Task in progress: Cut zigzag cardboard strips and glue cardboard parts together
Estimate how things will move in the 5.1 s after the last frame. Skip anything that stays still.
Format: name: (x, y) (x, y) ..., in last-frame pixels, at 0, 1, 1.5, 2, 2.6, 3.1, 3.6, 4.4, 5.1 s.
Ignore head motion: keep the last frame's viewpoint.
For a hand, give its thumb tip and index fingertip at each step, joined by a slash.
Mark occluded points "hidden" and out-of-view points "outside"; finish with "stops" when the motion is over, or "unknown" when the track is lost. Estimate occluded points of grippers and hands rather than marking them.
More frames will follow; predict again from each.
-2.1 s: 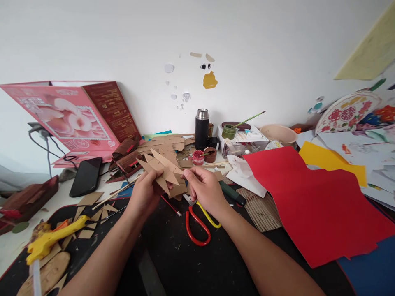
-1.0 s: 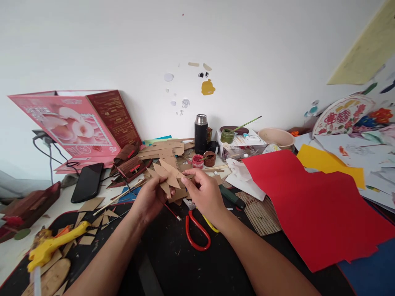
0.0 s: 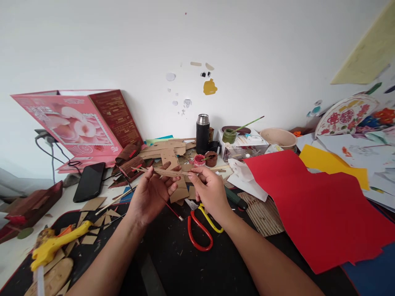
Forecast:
zigzag-cut cardboard piece: (165, 172) (159, 168) (142, 169) (136, 186) (117, 184) (160, 205) (86, 194) (177, 239) (177, 239)
yellow hot glue gun: (47, 248) (47, 248) (47, 248) (47, 248) (48, 253) (69, 189) (179, 163) (195, 171) (187, 177)
left hand: (158, 164)/(170, 162) (151, 167)/(155, 159) (137, 165)/(146, 148) (123, 173)/(151, 151) (43, 212)/(139, 164) outside/(196, 177) (75, 193)/(128, 159) (140, 207)/(147, 203) (164, 202)/(162, 202)
right hand: (188, 172)/(188, 174) (190, 170)/(190, 172) (175, 189)/(177, 195) unknown

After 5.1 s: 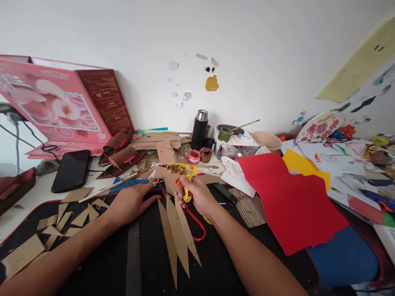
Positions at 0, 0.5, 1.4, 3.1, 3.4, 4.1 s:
zigzag-cut cardboard piece: (177, 233) (177, 233) (177, 233) (177, 233) (177, 233) (173, 211)
yellow hot glue gun: (185, 172) (185, 168) (181, 166) (179, 161) (183, 163) (184, 165)
thin wooden stick: (110, 187) (110, 187) (110, 187) (115, 171) (127, 173) (150, 177)
left hand: (158, 195)/(154, 195) (155, 184)/(152, 181) (161, 176)/(158, 174) (157, 166)/(153, 169) unknown
right hand: (182, 174)/(177, 185) (181, 169)/(176, 179) (176, 168)/(173, 180) (172, 163)/(171, 179) (174, 165)/(175, 179) (173, 169)/(178, 182)

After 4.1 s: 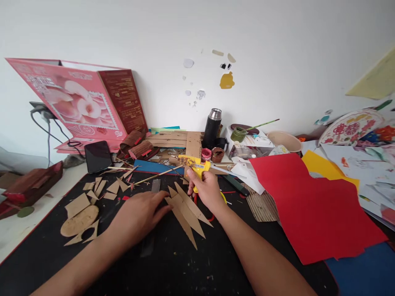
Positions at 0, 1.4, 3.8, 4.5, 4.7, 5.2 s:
zigzag-cut cardboard piece: (186, 211) hidden hidden (131, 176) (141, 148) (162, 164)
yellow hot glue gun: (197, 165) (206, 158) (174, 155) (193, 170) (197, 166) (204, 167)
right hand: (186, 169)/(190, 181) (200, 160)/(196, 173) (174, 154)/(167, 172) (188, 170)/(186, 189) (193, 166)/(194, 193) (206, 167)/(196, 184)

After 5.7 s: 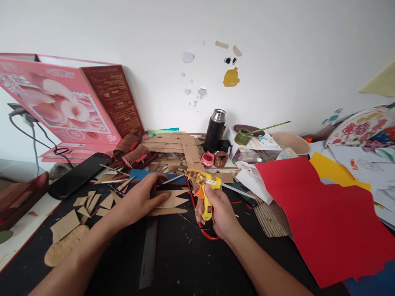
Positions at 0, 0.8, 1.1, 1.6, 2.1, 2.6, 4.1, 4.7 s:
zigzag-cut cardboard piece: (162, 202) (149, 169) (143, 168) (153, 174) (149, 168) stops
yellow hot glue gun: (207, 181) (198, 166) (202, 171) (192, 188) (200, 176) (203, 177) (198, 184) (198, 184)
left hand: (170, 192)/(168, 180) (151, 177)/(154, 177) (149, 174)/(142, 185) (155, 180)/(152, 188) (147, 175)/(155, 169) (143, 174)/(153, 167) stops
right hand: (206, 182)/(194, 197) (196, 167)/(193, 193) (204, 172)/(195, 195) (199, 182)/(178, 208) (197, 179)/(188, 200) (195, 179)/(196, 205) (189, 186)/(190, 207) (189, 186)/(190, 206)

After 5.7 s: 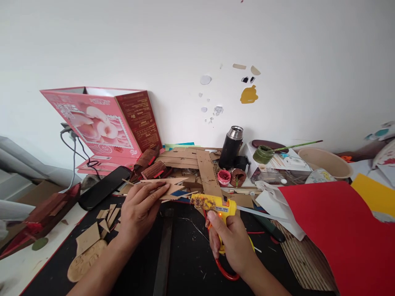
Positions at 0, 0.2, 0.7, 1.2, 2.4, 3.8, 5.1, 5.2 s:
yellow hot glue gun: (215, 206) (216, 205) (215, 208) (215, 207) (219, 206) (215, 211) (226, 200) (227, 201)
left hand: (160, 193)/(171, 185) (160, 193)/(172, 185) (161, 193)/(172, 186) (160, 193)/(170, 188) (165, 197)/(171, 197) stops
right hand: (208, 209)/(209, 237) (208, 209)/(212, 241) (207, 211)/(210, 242) (207, 211)/(214, 247) (223, 208)/(203, 230) (210, 213)/(200, 233) (218, 202)/(223, 236) (218, 202)/(224, 237)

